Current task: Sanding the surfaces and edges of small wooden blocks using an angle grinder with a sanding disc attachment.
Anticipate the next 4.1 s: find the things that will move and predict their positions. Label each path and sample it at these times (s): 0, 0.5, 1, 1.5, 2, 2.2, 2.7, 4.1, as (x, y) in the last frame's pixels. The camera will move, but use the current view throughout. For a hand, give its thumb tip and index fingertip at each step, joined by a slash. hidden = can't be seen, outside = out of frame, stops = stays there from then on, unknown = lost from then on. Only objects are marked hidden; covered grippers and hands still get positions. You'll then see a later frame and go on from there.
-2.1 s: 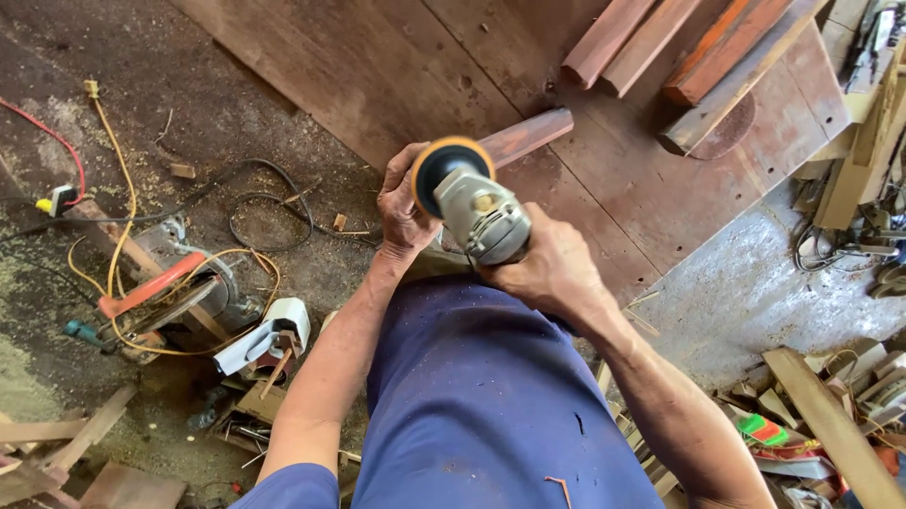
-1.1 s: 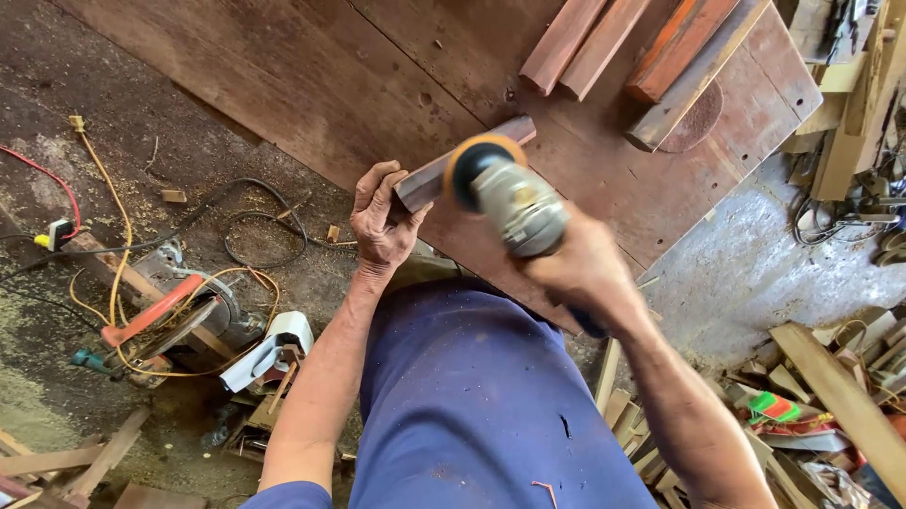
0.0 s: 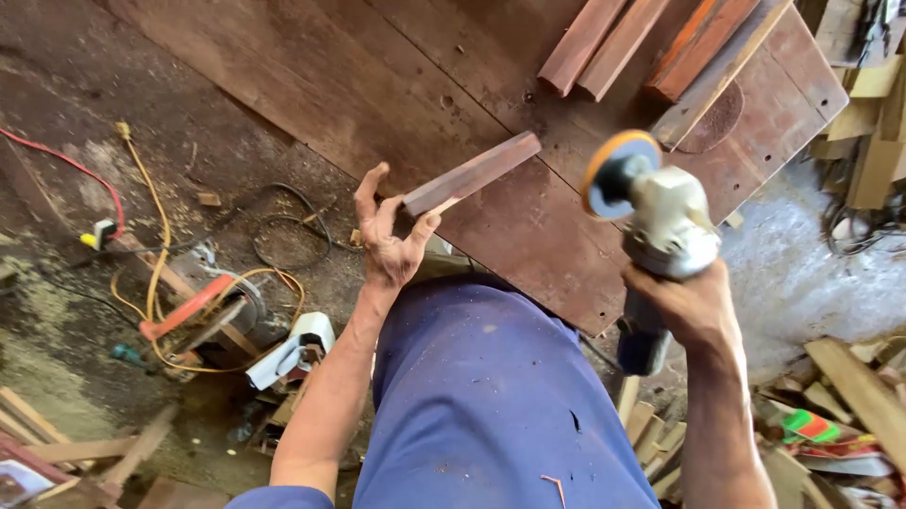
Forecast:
angle grinder with orange sanding disc: (665, 247) (715, 357) (755, 396) (778, 391) (712, 427) (671, 439) (622, 460) (624, 355)
faceted dark wooden block with pale patch: (471, 175) (466, 180) (571, 281) (681, 283) (568, 233) (551, 197) (533, 195) (653, 272)
left hand: (438, 211)/(414, 202) (429, 213)/(411, 184) (571, 297)/(573, 269) (663, 319)/(673, 279) (593, 153)/(581, 157) (553, 104)/(559, 119) (520, 175)/(515, 136) (656, 288)/(662, 277)
right hand: (618, 270)/(645, 247) (679, 356)/(697, 346) (721, 387)/(725, 389) (748, 378)/(754, 376) (692, 411)/(698, 416) (656, 428)/(667, 423) (616, 462)/(624, 439) (624, 349)/(613, 338)

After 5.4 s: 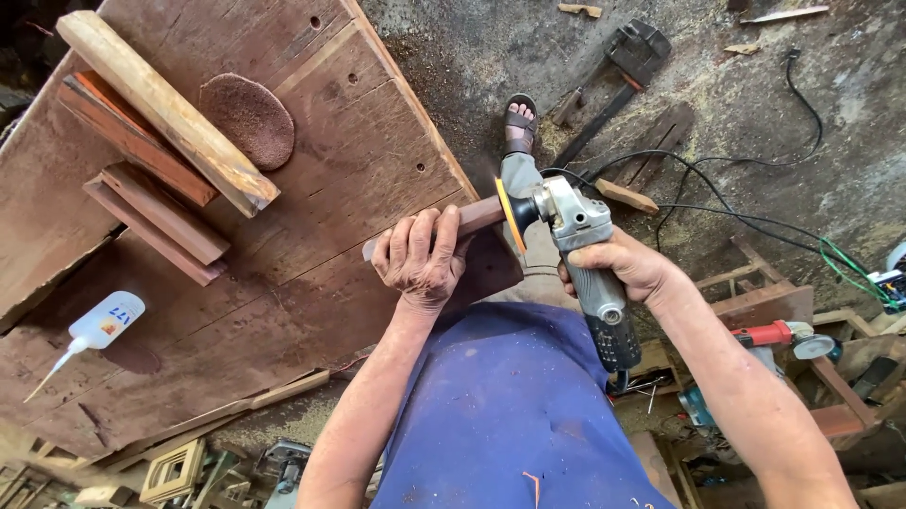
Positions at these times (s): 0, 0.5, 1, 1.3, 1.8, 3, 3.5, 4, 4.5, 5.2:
angle grinder with orange sanding disc: (586, 254) (585, 261) (583, 265) (586, 263) (583, 256) (586, 237) (583, 254) (657, 268) (650, 359) (605, 304)
faceted dark wooden block with pale patch: (435, 230) (439, 233) (441, 234) (440, 232) (436, 231) (435, 232) (435, 231) (400, 207) (409, 238) (436, 249)
left hand: (469, 225)/(457, 212) (476, 235)/(460, 212) (478, 237)/(460, 213) (479, 237)/(459, 213) (475, 234)/(457, 211) (471, 231)/(456, 210) (477, 235)/(457, 209) (409, 192)/(358, 203) (402, 251)/(411, 221) (437, 272)/(436, 233)
right hand: (568, 256)/(561, 253) (566, 262)/(561, 261) (563, 259)/(557, 258) (564, 260)/(559, 261) (561, 255)/(556, 254) (563, 229)/(558, 227) (560, 257)/(560, 254) (632, 271)/(622, 255) (624, 367)/(630, 329) (574, 317)/(583, 296)

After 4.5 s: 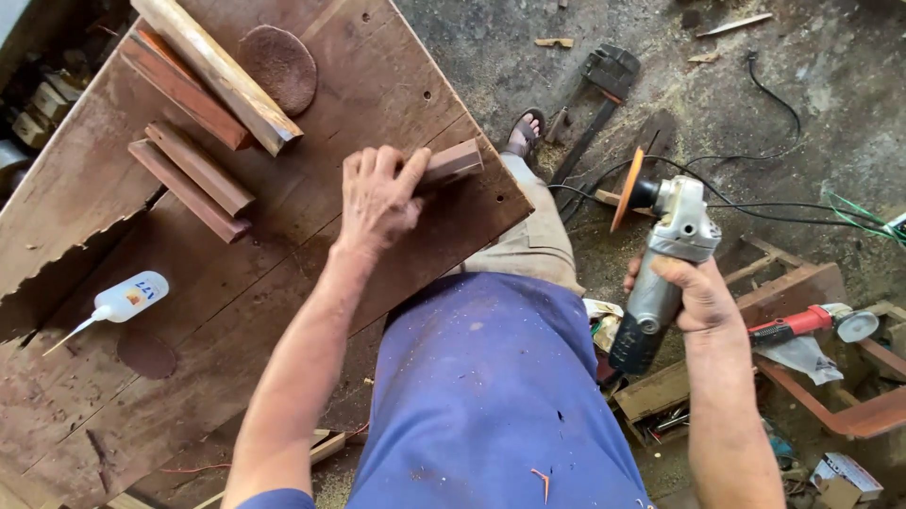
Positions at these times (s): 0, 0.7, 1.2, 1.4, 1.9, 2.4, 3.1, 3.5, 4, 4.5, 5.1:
angle grinder with orange sanding disc: (675, 259) (619, 207) (591, 197) (583, 192) (585, 178) (586, 176) (587, 174) (589, 166) (595, 176) (590, 177) (600, 165)
faceted dark wooden block with pale patch: (422, 174) (448, 175) (457, 165) (458, 162) (457, 142) (458, 136) stops
left hand: (416, 194)/(423, 150) (451, 203)/(447, 155) (477, 174)/(466, 142) (480, 169)/(464, 141) (487, 149)/(465, 123) (491, 146)/(466, 119) (484, 145)/(464, 120) (478, 142)/(466, 115) stops
right hand: (651, 269)/(649, 240) (590, 224)/(595, 206) (578, 190)/(568, 190) (568, 188)/(558, 190) (571, 177)/(560, 174) (571, 178)/(560, 175) (569, 175)/(560, 172) (571, 168)/(564, 166) (574, 183)/(567, 178) (571, 184)/(566, 181) (580, 168)/(572, 163)

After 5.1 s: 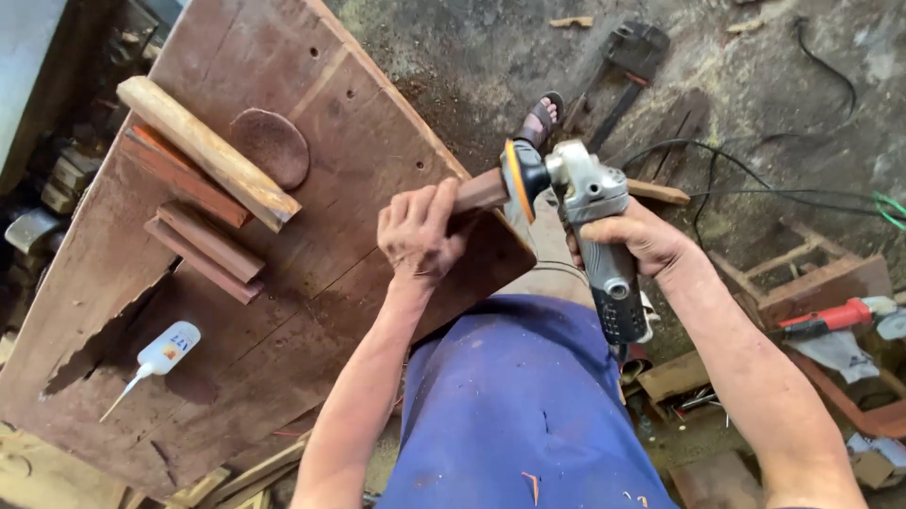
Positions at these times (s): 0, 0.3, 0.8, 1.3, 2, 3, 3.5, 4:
angle grinder with orange sanding disc: (597, 226) (630, 232) (591, 234) (583, 230) (582, 219) (584, 216) (591, 230) (587, 218)
faceted dark wooden block with pale patch: (446, 202) (461, 217) (450, 218) (445, 215) (443, 216) (437, 213) stops
left hand: (475, 212)/(452, 184) (479, 234)/(453, 197) (476, 223)/(451, 188) (478, 223)/(451, 192) (471, 221)/(450, 194) (465, 212)/(444, 187) (443, 245)/(436, 198) (433, 237)/(430, 194)
right hand: (576, 231)/(570, 221) (608, 236)/(601, 228) (571, 236)/(567, 237) (563, 235)/(559, 235) (561, 232)/(559, 228) (563, 227)/(560, 220) (570, 259)/(577, 224) (551, 240)/(565, 212)

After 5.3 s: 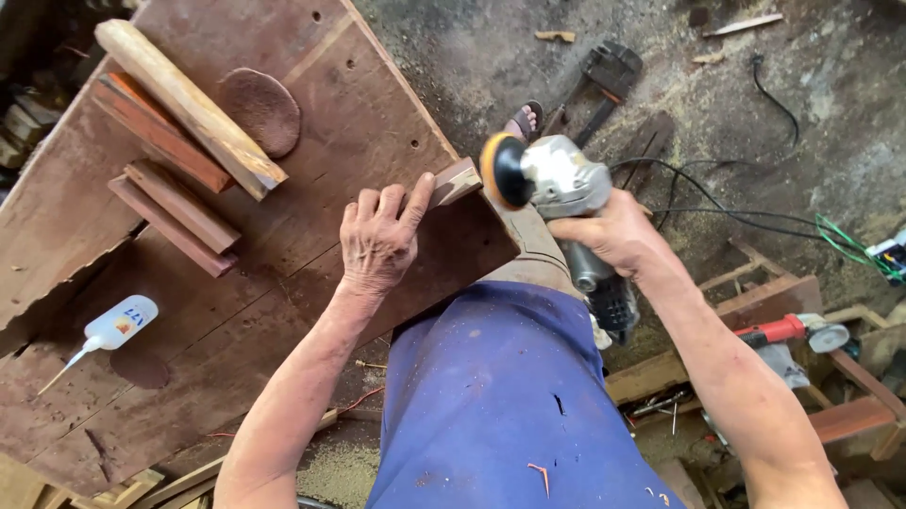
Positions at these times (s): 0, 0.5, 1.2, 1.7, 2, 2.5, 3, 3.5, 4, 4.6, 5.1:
angle grinder with orange sanding disc: (575, 209) (567, 219) (569, 214) (579, 212) (570, 211) (564, 203) (561, 186) (582, 214) (561, 206) (586, 207) (568, 215)
faceted dark wooden block with pale patch: (423, 199) (418, 196) (426, 196) (431, 192) (428, 193) (428, 184) (429, 185) (429, 187) (424, 190) (438, 210) (442, 205)
left hand: (407, 207)/(430, 177) (424, 219)/(423, 176) (435, 225)/(429, 177) (434, 218)/(430, 171) (437, 217)/(431, 170) (428, 209)/(425, 160) (429, 210)/(426, 160) (427, 210)/(425, 161) (433, 211)/(432, 166) (432, 201)/(448, 170) (437, 206)/(450, 173)
right hand: (551, 236)/(561, 208) (540, 238)/(546, 215) (546, 241)/(551, 215) (551, 234)/(558, 210) (541, 232)/(546, 208) (542, 221)/(544, 208) (538, 206)/(541, 187) (557, 234)/(562, 213) (535, 221)/(539, 208) (562, 225)/(560, 212) (547, 229)/(547, 221)

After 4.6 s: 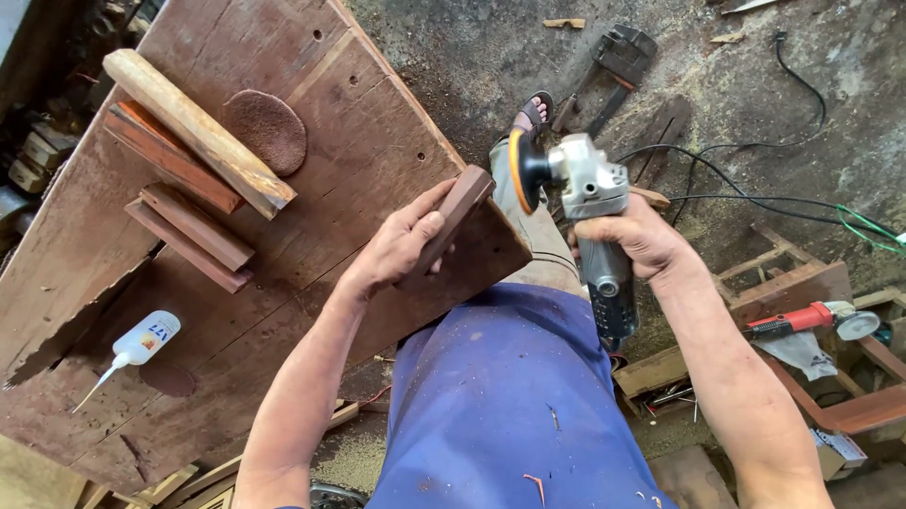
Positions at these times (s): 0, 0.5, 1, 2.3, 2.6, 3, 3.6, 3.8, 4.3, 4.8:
angle grinder with orange sanding disc: (597, 215) (579, 221) (584, 220) (577, 225) (594, 234) (604, 275) (585, 300) (584, 299) (594, 295) (582, 305)
faceted dark wooden block with pale patch: (446, 222) (449, 216) (449, 215) (442, 211) (452, 225) (461, 262) (446, 269) (440, 269) (434, 293) (439, 281)
left hand: (439, 214)/(455, 180) (444, 218)/(456, 183) (453, 233)/(463, 188) (442, 222)/(461, 201) (441, 232)/(461, 216) (458, 280)/(458, 242) (448, 290)/(445, 251) (443, 287)/(442, 253) (432, 303)/(432, 281) (439, 302)/(439, 261)
right hand: (572, 234)/(571, 220) (557, 237)/(557, 227) (561, 240)/(563, 227) (554, 238)/(552, 229) (572, 247)/(567, 242) (582, 292)/(571, 282) (561, 316)/(562, 302) (559, 316)/(563, 303) (572, 311)/(567, 296) (562, 326)/(559, 310)

